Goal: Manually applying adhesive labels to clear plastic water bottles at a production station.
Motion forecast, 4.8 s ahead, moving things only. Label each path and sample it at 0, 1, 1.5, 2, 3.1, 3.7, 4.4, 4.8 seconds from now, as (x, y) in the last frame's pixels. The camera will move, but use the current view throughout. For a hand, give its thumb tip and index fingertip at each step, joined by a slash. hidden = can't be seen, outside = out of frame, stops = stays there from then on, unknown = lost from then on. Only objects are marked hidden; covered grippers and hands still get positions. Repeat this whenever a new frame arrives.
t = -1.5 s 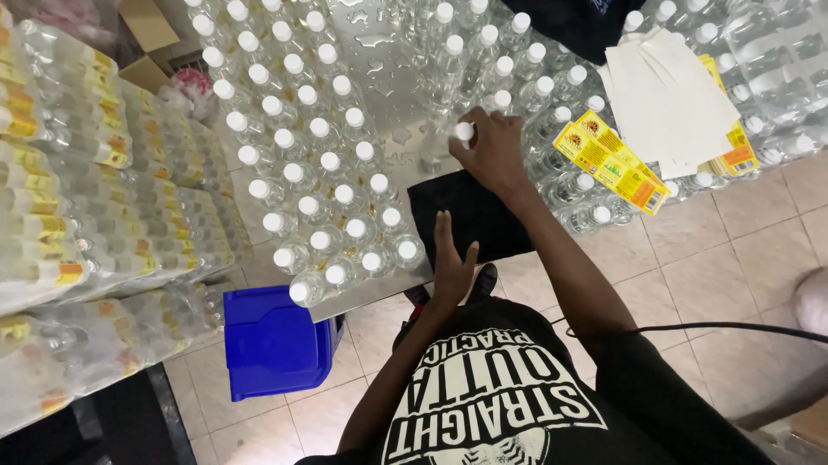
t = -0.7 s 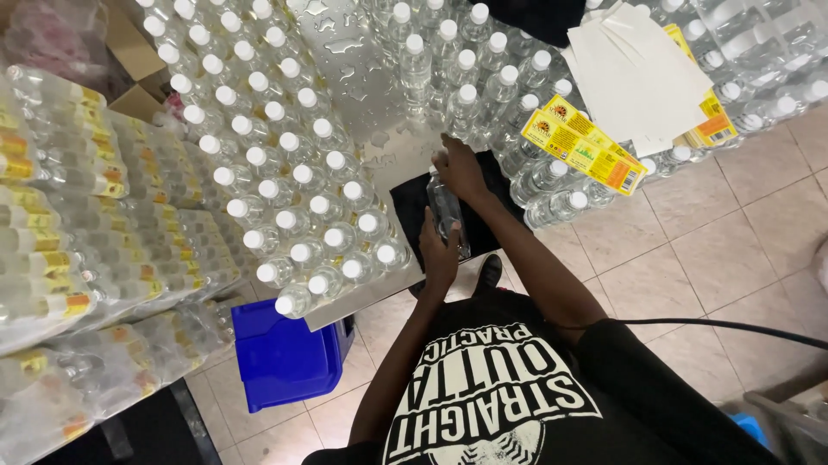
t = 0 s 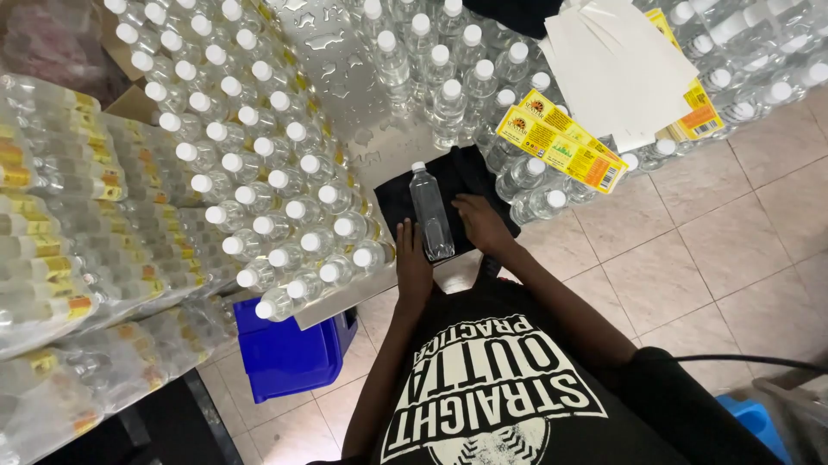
clear water bottle with white cap: (431, 212) (450, 194) stops
yellow adhesive label: hidden hidden (557, 144) (568, 156) (493, 217) (488, 250) (469, 216) (490, 249)
white label backing strip: hidden hidden hidden hidden hidden hidden (429, 208) (494, 224)
left hand: (420, 254)/(418, 223) (435, 242)/(413, 221) (440, 270)/(434, 254) (500, 214)/(494, 208) (466, 220)/(463, 207) (459, 224)/(454, 218) (403, 218)/(391, 204) (478, 221)/(455, 192)
right hand: (457, 207)/(449, 199) (436, 207)/(460, 174) (599, 198)/(583, 172) (613, 199)/(594, 192) (475, 227)/(478, 195) (466, 239)/(465, 210) (505, 233)/(506, 231) (525, 223)/(524, 202)

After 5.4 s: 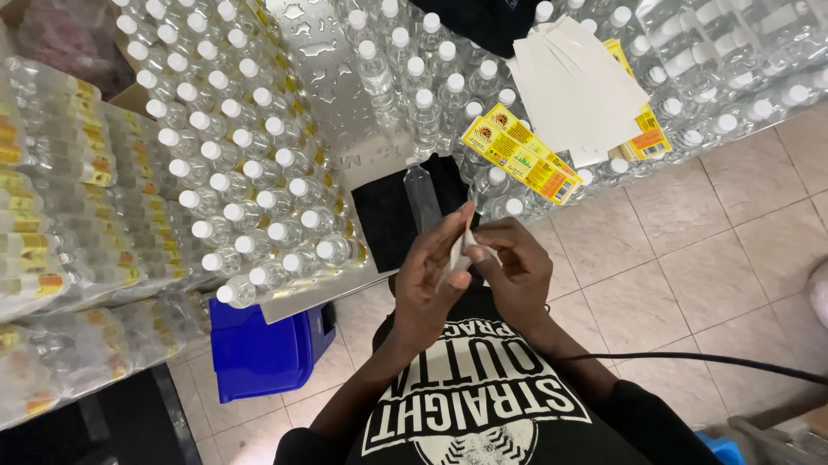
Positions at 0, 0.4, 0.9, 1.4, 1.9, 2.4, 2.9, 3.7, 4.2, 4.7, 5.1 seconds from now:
yellow adhesive label: (466, 248) (490, 256) (607, 218) (716, 245) (493, 217) (401, 204) (423, 248) (424, 226) stops
white label backing strip: (461, 245) (496, 204) (538, 155) (555, 73) hidden hidden hidden hidden hidden hidden hidden
left hand: (470, 278)/(462, 215) (498, 255)/(518, 227) (533, 105)/(545, 110) (571, 26)/outside (477, 239)/(475, 208) (387, 222)/(378, 213) (412, 253)/(399, 203) (411, 228)/(407, 235) stops
right hand: (472, 245)/(475, 237) (488, 266)/(493, 254) (639, 249)/(639, 244) (727, 271)/(723, 267) (513, 224)/(511, 207) (424, 255)/(416, 247) (425, 247)/(435, 238) (439, 219)/(445, 221) stops

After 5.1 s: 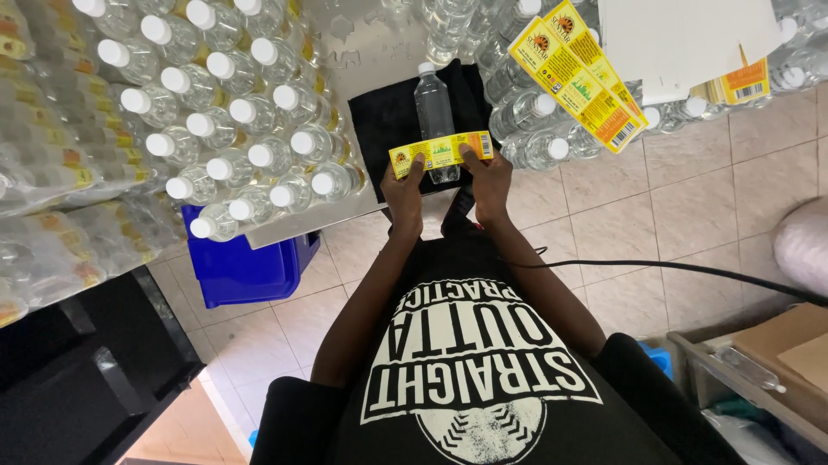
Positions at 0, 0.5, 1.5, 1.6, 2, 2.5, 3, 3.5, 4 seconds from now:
clear water bottle with white cap: (436, 123) (436, 123) (430, 115) (430, 110) (405, 146) (422, 166) (494, 203) (542, 184) (572, 200)
yellow adhesive label: (441, 152) (441, 153) (442, 154) (457, 160) (486, 206) (513, 258) (395, 298) (456, 234) (539, 280)
left hand: (424, 157)/(414, 155) (424, 156)/(415, 156) (412, 156)/(408, 152) (378, 159)/(384, 144) (373, 99)/(328, 71) (422, 126)/(365, 87) (545, 209)/(505, 119) (494, 202)/(479, 158) (539, 233)/(508, 169)
right hand: (457, 145)/(463, 146) (458, 146)/(463, 145) (439, 159)/(469, 136) (453, 169)/(484, 132) (456, 192)/(498, 107) (441, 194)/(461, 109) (455, 193)/(502, 136) (532, 154)/(565, 130) (522, 195)/(554, 137)

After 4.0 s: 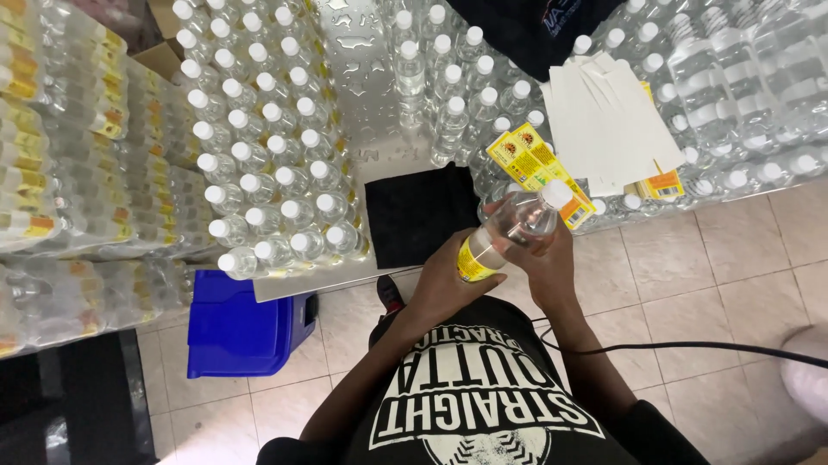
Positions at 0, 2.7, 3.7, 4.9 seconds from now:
clear water bottle with white cap: (512, 232) outside outside outside
clear water bottle with white cap: (411, 78) hidden (424, 173) (443, 212)
yellow adhesive label: (475, 262) outside outside outside
left hand: (504, 284)/(480, 233) (447, 252)/(439, 214) (443, 193)/(410, 164) (421, 237)/(399, 217)
right hand: (482, 239)/(506, 200) outside (413, 153)/(409, 142) (588, 236)/(580, 229)

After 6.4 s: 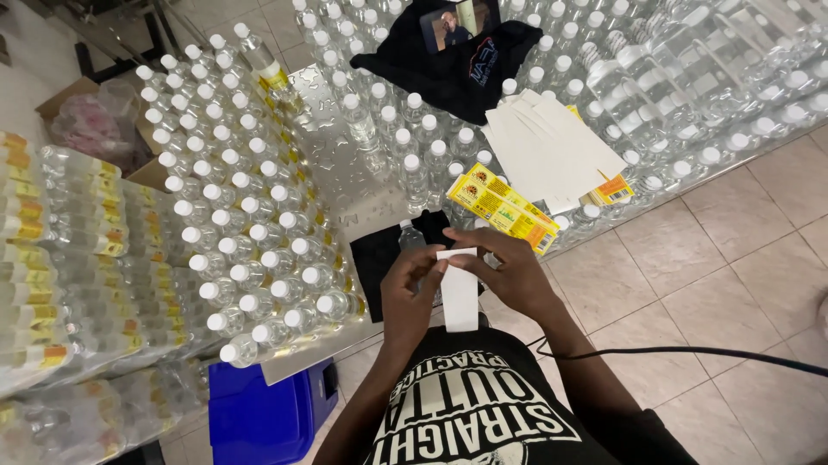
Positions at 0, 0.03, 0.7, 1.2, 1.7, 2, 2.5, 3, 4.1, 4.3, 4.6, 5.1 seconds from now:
yellow adhesive label: (459, 287) (456, 284) (464, 267) (457, 262) (471, 263) (450, 282) (476, 299) (489, 302) (680, 277) (612, 256) (503, 254) (396, 259)
white label backing strip: hidden hidden hidden hidden (448, 265) (407, 253) (464, 276) hidden (532, 130) hidden hidden hidden
left hand: (442, 261)/(439, 247) (440, 258)/(439, 247) (442, 259)/(441, 248) (429, 265)/(430, 261) (429, 267)/(430, 265) (382, 247)/(382, 242) (454, 269)/(445, 246) (505, 307)/(498, 261) (549, 99)/(533, 78) (548, 186)/(547, 175) (493, 281)/(488, 250) (372, 272)/(370, 257)
right hand: (449, 260)/(448, 229) (448, 258)/(447, 228) (450, 267)/(453, 245) (477, 260)/(480, 255) (485, 256)/(488, 261) (475, 302)/(473, 302) (484, 274)/(485, 268) (494, 293)/(497, 285) (704, 291)/(703, 278) (656, 263)/(647, 251) (526, 256)/(515, 253) (422, 318)/(421, 311)

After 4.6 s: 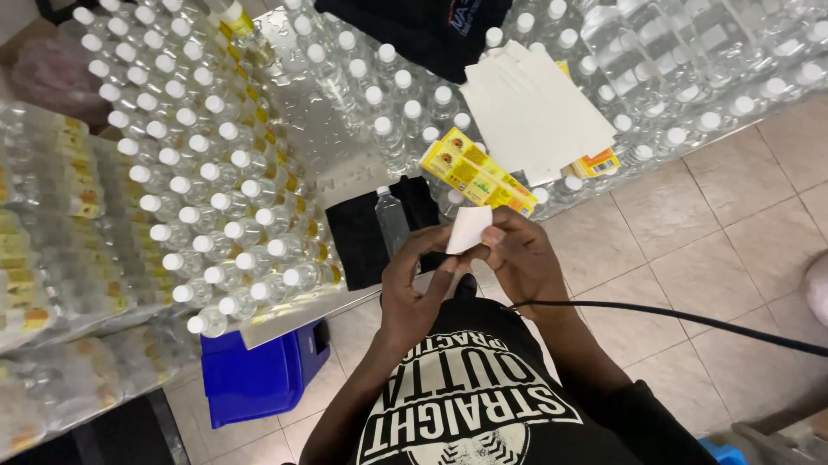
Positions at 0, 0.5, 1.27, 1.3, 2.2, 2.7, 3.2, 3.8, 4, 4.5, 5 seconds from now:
clear water bottle with white cap: (395, 227) (395, 227) (395, 227) (395, 227) (395, 227) (395, 227) (395, 227) (395, 227) (395, 227) (388, 226) (378, 211)
yellow adhesive label: (468, 229) (351, 231) (384, 259) (384, 257) (388, 255) (394, 251) (395, 249) (395, 249) (396, 250) (394, 246) (385, 251)
left hand: (451, 261)/(446, 228) (329, 246)/(329, 228) (367, 272)/(361, 238) (367, 273)/(358, 239) (381, 257)/(377, 259) (389, 253)/(383, 263) (388, 253)/(384, 262) (389, 255)/(384, 263) (390, 258)/(385, 262) (389, 254)/(385, 258) (327, 257)/(335, 254)
right hand: (487, 234)/(476, 230) (382, 293)/(382, 286) (401, 260)/(403, 259) (404, 259)/(406, 256) (411, 252)/(415, 254) (412, 250)/(415, 248) (413, 249)/(418, 246) (413, 250)/(418, 246) (409, 253)/(415, 249) (395, 247)/(409, 242) (397, 253)/(412, 230)

